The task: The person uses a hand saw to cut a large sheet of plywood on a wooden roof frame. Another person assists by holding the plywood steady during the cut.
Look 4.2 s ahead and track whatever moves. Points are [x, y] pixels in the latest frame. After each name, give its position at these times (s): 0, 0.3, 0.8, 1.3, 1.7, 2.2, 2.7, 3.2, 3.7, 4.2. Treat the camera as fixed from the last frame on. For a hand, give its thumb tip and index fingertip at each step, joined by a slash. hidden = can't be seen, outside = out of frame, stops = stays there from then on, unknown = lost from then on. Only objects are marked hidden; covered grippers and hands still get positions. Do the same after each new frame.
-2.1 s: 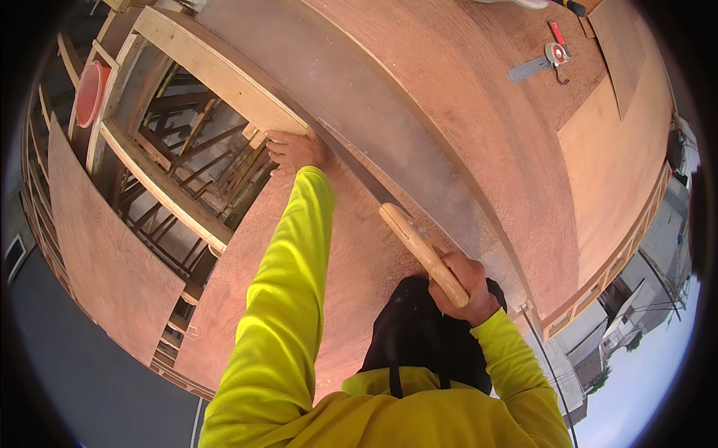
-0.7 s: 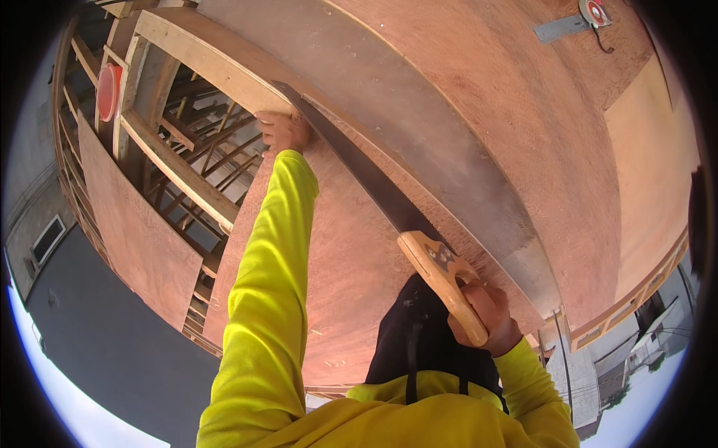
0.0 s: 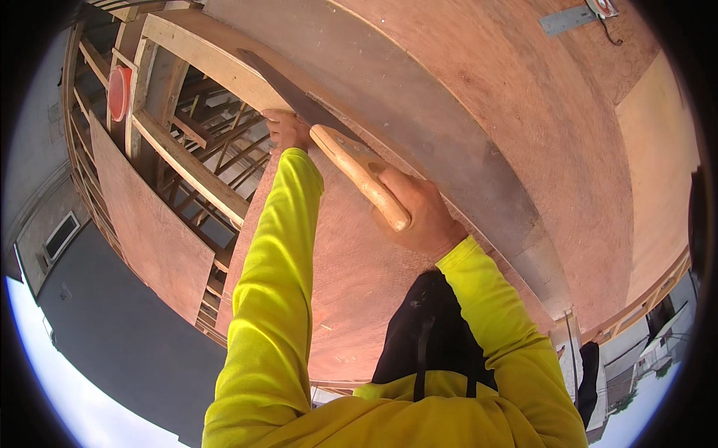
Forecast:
hand saw with wooden handle: [320, 123] [366, 168] [343, 136] [340, 128] [353, 143] [351, 139] [364, 157] [403, 202] [436, 248] [447, 256]
right hand: [382, 213]/[386, 195] [427, 262]/[431, 250] [398, 225]/[405, 207] [398, 228]/[404, 217] [403, 234]/[410, 219] [400, 233]/[410, 219] [410, 251]/[415, 228] [446, 292]/[451, 280] [473, 336]/[481, 330] [476, 335]/[484, 330]

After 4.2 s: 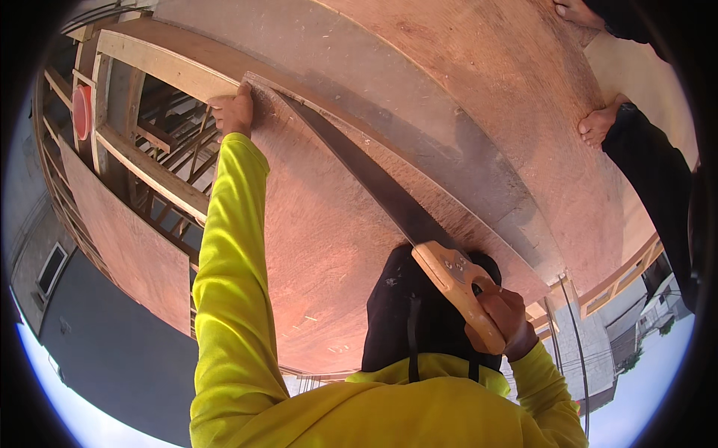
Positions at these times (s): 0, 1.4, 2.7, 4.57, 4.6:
hand saw with wooden handle: [411, 223] [334, 158] [429, 234] [424, 220] [412, 202]
right hand: [458, 311]/[465, 304] [398, 243]/[401, 219] [473, 318]/[483, 310] [482, 314]/[486, 300] [471, 300]/[473, 283]

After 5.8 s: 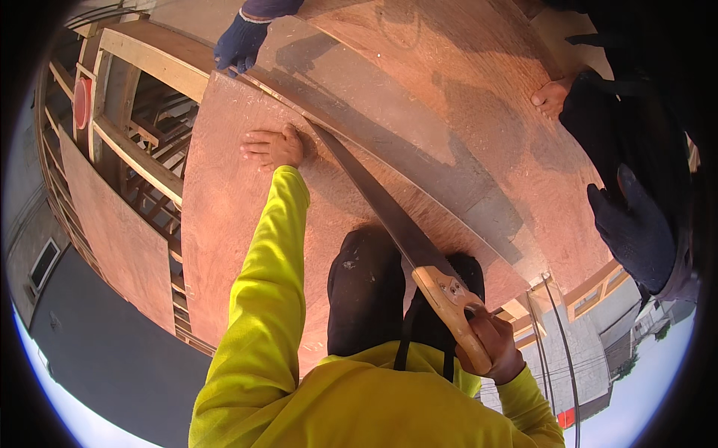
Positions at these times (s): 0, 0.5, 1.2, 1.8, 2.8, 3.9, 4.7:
hand saw with wooden handle: [413, 249] [409, 238] [374, 190] [425, 246] [439, 255] [400, 202] [442, 246]
left hand: [287, 117]/[244, 133] [286, 114]/[241, 129] [285, 128]/[244, 140] [282, 120]/[242, 135] [349, 168]/[300, 173] [373, 169]/[313, 168] [358, 166]/[299, 165]
right hand: [457, 322]/[461, 313] [456, 314]/[457, 304] [418, 273]/[422, 258] [469, 329]/[471, 323] [475, 325]/[478, 316] [435, 273]/[438, 252] [471, 310]/[476, 296]

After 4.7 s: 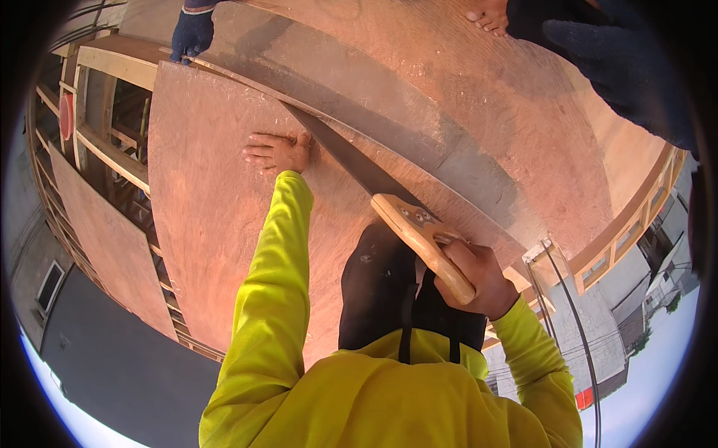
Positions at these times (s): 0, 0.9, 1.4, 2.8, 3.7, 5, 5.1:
hand saw with wooden handle: [380, 188] [407, 213] [408, 202] [420, 203] [435, 214] [460, 235] [451, 222]
right hand: [433, 269]/[434, 248] [462, 300]/[463, 286] [461, 289]/[465, 273] [467, 280]/[470, 266] [479, 292]/[486, 282] [503, 308]/[505, 298] [495, 295]/[498, 281]

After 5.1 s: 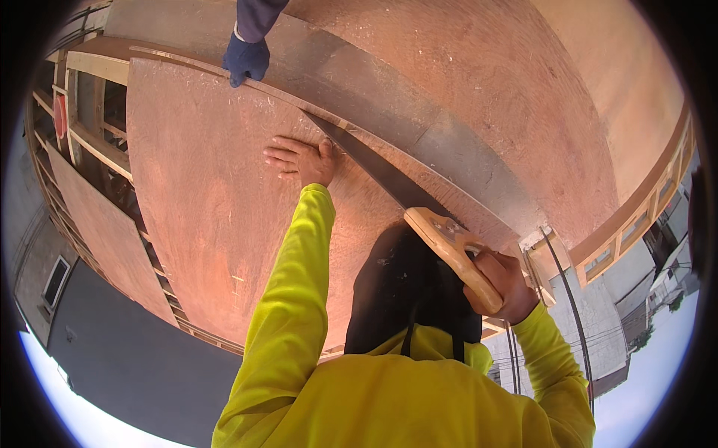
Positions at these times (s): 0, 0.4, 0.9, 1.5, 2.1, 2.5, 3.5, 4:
hand saw with wooden handle: [409, 197] [344, 152] [430, 223] [376, 161] [369, 158] [372, 151] [380, 160] [394, 173]
left hand: [323, 144]/[271, 141] [334, 141]/[273, 139] [333, 137]/[268, 136] [335, 135]/[266, 135] [333, 148]/[269, 146] [337, 133]/[271, 131] [322, 136]/[260, 133] [323, 138]/[262, 138]
right hand: [465, 285]/[468, 269] [391, 222]/[391, 196] [478, 303]/[481, 290] [427, 232]/[428, 210] [422, 238]/[423, 217] [424, 225]/[426, 207] [425, 235]/[429, 217] [436, 257]/[438, 238]

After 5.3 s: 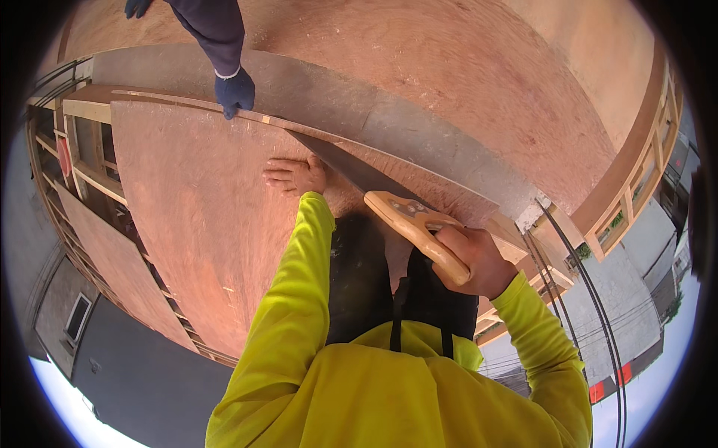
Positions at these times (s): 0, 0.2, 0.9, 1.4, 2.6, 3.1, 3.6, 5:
hand saw with wooden handle: [376, 187] [375, 190] [424, 227] [433, 228] [392, 195] [387, 203] [401, 198] [420, 210]
left hand: [314, 150]/[267, 161] [313, 157]/[265, 170] [310, 155]/[261, 165] [308, 156]/[260, 165] [292, 139]/[249, 152] [321, 158]/[296, 167] unknown
right hand: [433, 260]/[437, 245] [426, 262]/[429, 249] [481, 310]/[486, 299] [488, 312]/[491, 302] [411, 251]/[411, 235] [423, 264]/[422, 243] [441, 255]/[441, 240] [466, 285]/[468, 270]

